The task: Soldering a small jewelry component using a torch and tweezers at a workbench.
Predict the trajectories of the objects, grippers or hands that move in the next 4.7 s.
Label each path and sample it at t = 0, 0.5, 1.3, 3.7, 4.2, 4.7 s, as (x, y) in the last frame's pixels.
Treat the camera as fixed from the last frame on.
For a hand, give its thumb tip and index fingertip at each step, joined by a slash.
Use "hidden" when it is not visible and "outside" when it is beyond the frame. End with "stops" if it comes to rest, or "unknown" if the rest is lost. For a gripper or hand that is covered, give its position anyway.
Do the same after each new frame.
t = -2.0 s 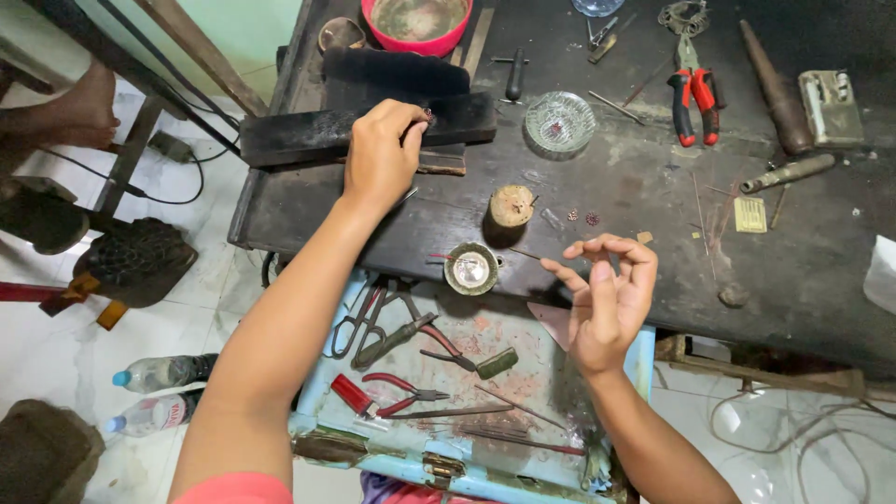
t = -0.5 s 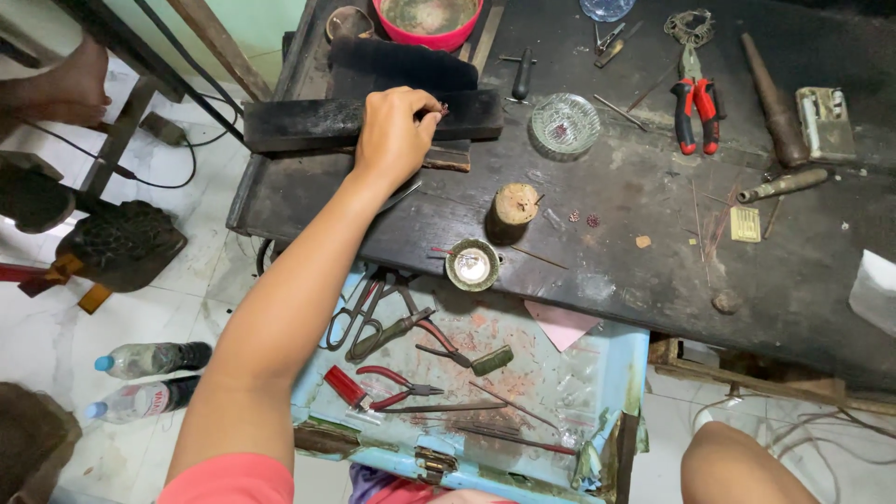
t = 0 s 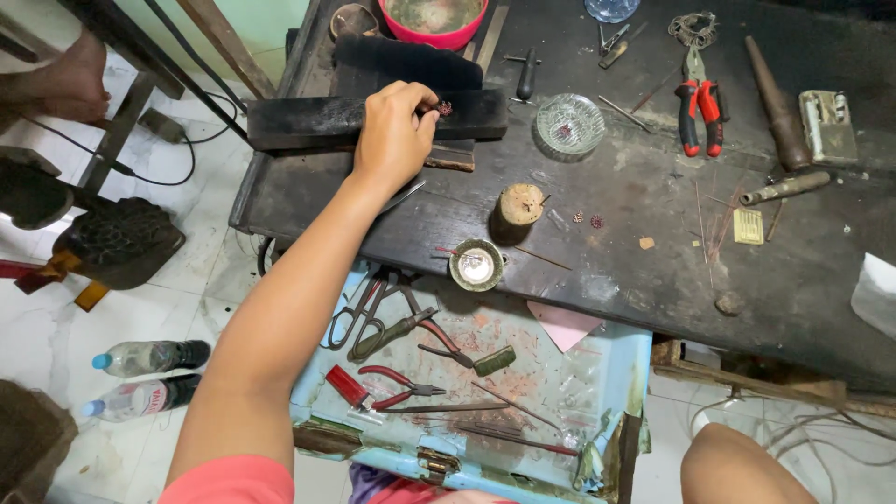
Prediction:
small round metal cup: (475, 265) (475, 265) (476, 261) (647, 184) stops
light blue tool drawer: (462, 385) (462, 385) (450, 387) (471, 331) stops
left hand: (433, 113)/(436, 105) (442, 150)/(427, 130) (421, 467)/(419, 452) (237, 140)/(243, 138) (252, 152)/(256, 152) (221, 141)/(234, 160)

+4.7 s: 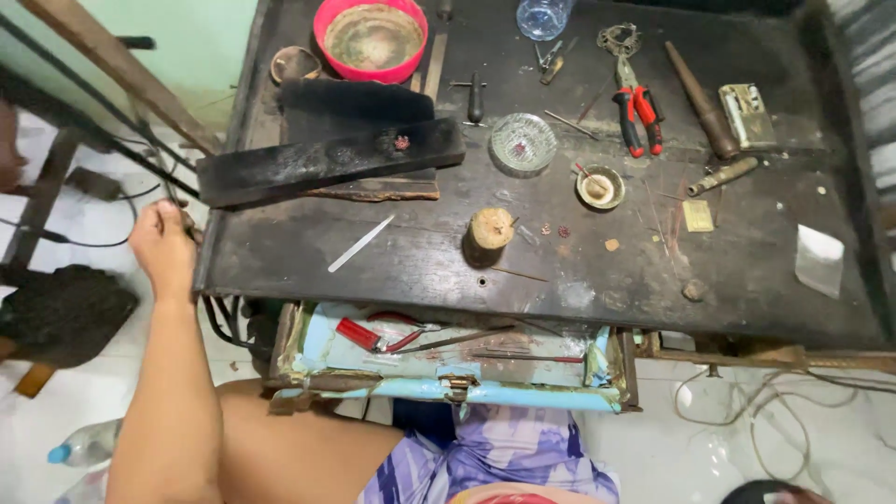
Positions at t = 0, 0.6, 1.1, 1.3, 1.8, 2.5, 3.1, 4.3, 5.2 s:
metal soldering torch: (162, 171) (121, 390) (403, 317) (454, 339) (440, 325) (453, 304) (441, 305) (342, 271) (356, 254)
red lighter: (358, 335) (358, 335) (358, 335) (364, 338) (352, 324) (398, 242) (418, 217) hidden hidden
left hand: (165, 202)/(182, 218) (208, 430)/(223, 423) (339, 349)/(354, 337) (358, 354)/(359, 345) (348, 345)/(340, 323) (388, 215)/(406, 260) (400, 201)/(427, 234) (338, 312)/(328, 272) (350, 295)/(343, 255)
right hand: (699, 462)/(680, 457) (281, 459)/(280, 433) (385, 385)/(369, 392) (431, 397)/(416, 403) (426, 382)/(413, 385) (432, 379)/(467, 315) (421, 378)/(459, 306) (360, 455)/(332, 419) (365, 419)/(352, 409)

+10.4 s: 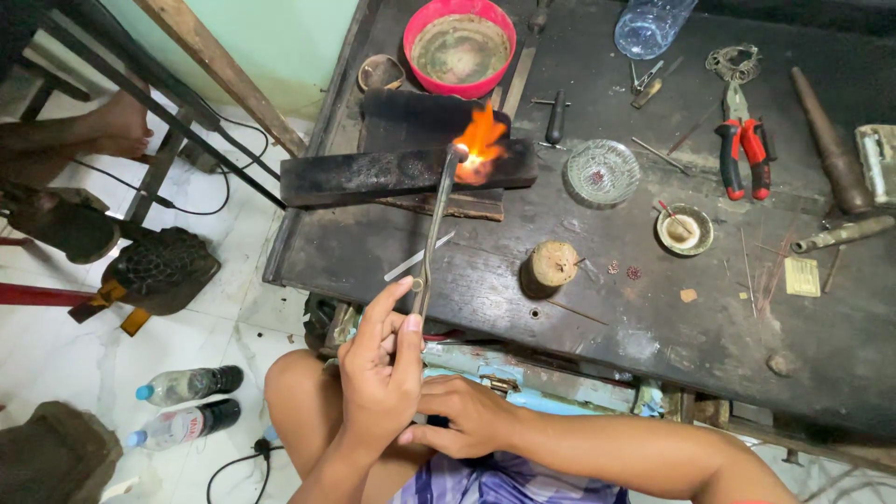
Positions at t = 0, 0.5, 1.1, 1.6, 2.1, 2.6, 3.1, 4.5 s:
metal soldering torch: (421, 280) (416, 276) (412, 264) (409, 273) stops
left hand: (413, 323)/(410, 284) (405, 318)/(404, 278) (400, 307)/(399, 266) (397, 316)/(396, 273) (394, 317)/(389, 276) (396, 317)/(393, 274) stops

